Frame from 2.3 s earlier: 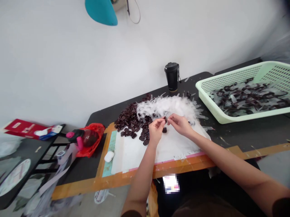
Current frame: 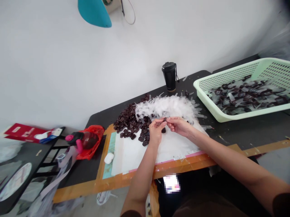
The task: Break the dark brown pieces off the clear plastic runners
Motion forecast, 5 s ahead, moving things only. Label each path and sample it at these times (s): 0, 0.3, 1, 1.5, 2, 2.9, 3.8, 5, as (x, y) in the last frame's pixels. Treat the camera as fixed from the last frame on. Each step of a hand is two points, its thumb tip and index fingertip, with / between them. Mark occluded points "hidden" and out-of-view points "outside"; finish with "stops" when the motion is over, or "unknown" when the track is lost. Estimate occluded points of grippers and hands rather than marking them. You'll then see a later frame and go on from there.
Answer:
dark brown plastic piece: (164, 131) (164, 131) (164, 131) (164, 131) (164, 131) (164, 131) (158, 120) (162, 121)
translucent white strip: (166, 121) (166, 121) (164, 121) (163, 123) (159, 120) (164, 122) hidden hidden
left hand: (166, 123)/(163, 122) (166, 123)/(163, 123) (164, 122)/(164, 123) (164, 121)/(164, 123) (156, 119)/(157, 119) (159, 119)/(160, 123) (157, 121)/(156, 116) (161, 121)/(161, 118)
right hand: (167, 121)/(168, 123) (167, 121)/(169, 124) (165, 121)/(168, 122) (166, 124)/(166, 122) (163, 128)/(165, 111) (166, 123)/(168, 124) (170, 136)/(165, 137) (167, 119)/(166, 118)

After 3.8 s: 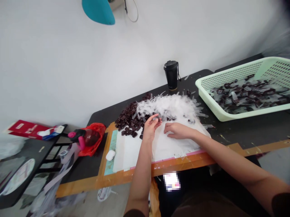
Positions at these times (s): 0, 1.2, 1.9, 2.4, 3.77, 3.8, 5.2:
dark brown plastic piece: (159, 118) (163, 119) (164, 119) (164, 118) (163, 119) (163, 119) (170, 122)
left hand: (159, 119)/(157, 115) (162, 119)/(162, 116) (164, 120)/(162, 116) (165, 120)/(162, 116) (163, 121)/(163, 119) (163, 121)/(163, 119) (168, 121)/(168, 121)
right hand: (170, 134)/(166, 135) (169, 117)/(167, 117) (168, 119)/(166, 120) (169, 120)/(166, 121) (168, 122)/(166, 119) (168, 122)/(166, 119) (170, 115)/(171, 116)

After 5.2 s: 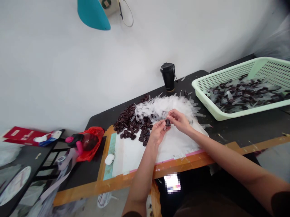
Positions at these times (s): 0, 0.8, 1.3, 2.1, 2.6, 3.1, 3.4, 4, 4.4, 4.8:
dark brown plastic piece: hidden hidden hidden hidden hidden hidden hidden (150, 126) (157, 126) (160, 126)
translucent white strip: (167, 119) (166, 122) (166, 122) (163, 120) (161, 121) (160, 121) (160, 122) hidden hidden hidden
left hand: (166, 122)/(167, 122) (165, 122)/(163, 120) (166, 122)/(164, 119) (163, 120)/(164, 121) (163, 122)/(162, 123) (155, 119)/(158, 121) (158, 119)/(160, 126) (153, 128)/(150, 124) (159, 126)/(160, 124) (165, 158)/(167, 156)
right hand: (168, 117)/(169, 117) (166, 120)/(167, 122) (167, 120)/(167, 121) (166, 119)/(167, 120) (164, 124)/(162, 118) (166, 125)/(164, 123) (164, 126)/(165, 126) (171, 118)/(166, 118) (171, 124)/(165, 125) (171, 123)/(167, 124)

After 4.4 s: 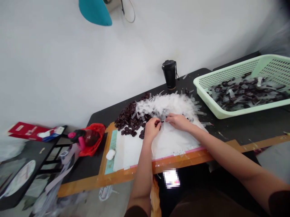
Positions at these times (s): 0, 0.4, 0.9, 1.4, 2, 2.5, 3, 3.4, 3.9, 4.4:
left hand: (159, 123)/(161, 121) (165, 153)/(167, 151) (178, 179)/(167, 167) (186, 177)/(174, 163) (176, 173)/(165, 162) (176, 173)/(163, 163) (176, 172)/(163, 164) (176, 173)/(164, 164) (175, 173)/(164, 163) (173, 188)/(163, 167)

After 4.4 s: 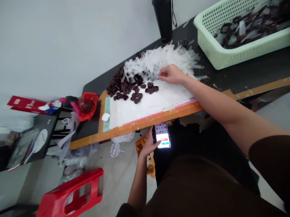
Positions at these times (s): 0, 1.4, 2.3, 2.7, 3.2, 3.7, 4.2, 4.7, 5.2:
translucent white strip: (157, 78) (157, 77) (157, 77) (157, 77) (157, 78) (155, 72) (154, 72) (154, 72) (154, 67)
left hand: (161, 141)/(153, 126) (158, 133)/(156, 123) (159, 134)/(162, 136) (159, 134)/(162, 136) (159, 134)/(162, 134) (158, 134)/(159, 128) (158, 133)/(158, 126) (152, 112)/(156, 101) (147, 86)/(150, 85)
right hand: (157, 78)/(158, 78) (157, 79)/(159, 79) (158, 79)/(159, 79) (158, 79)/(159, 80) (160, 78)/(159, 80) (157, 73)/(155, 69) (155, 70)/(155, 72) (155, 67)/(158, 71) (156, 62)/(158, 73)

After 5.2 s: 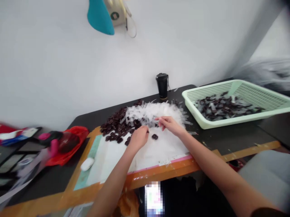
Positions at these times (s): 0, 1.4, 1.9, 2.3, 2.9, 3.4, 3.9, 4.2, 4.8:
dark brown plastic piece: (148, 130) (153, 124) stops
translucent white strip: (156, 121) (155, 124) (156, 125) (155, 125) (155, 125) (155, 125) (156, 125) (155, 125) (152, 126)
left hand: (147, 133)/(149, 132) (155, 126)/(152, 121) (156, 128)/(155, 123) (155, 127)/(153, 125) (154, 126)/(153, 124) (154, 125)/(152, 123) (156, 128)/(154, 124) (155, 127)/(152, 124) (154, 126)/(154, 127)
right hand: (158, 119)/(158, 126) (156, 125)/(157, 127) (158, 127)/(158, 129) (158, 126)/(159, 128) (157, 125)/(158, 128) (157, 126)/(157, 129) (157, 127)/(158, 130) (156, 126)/(156, 128) (155, 126)/(153, 122)

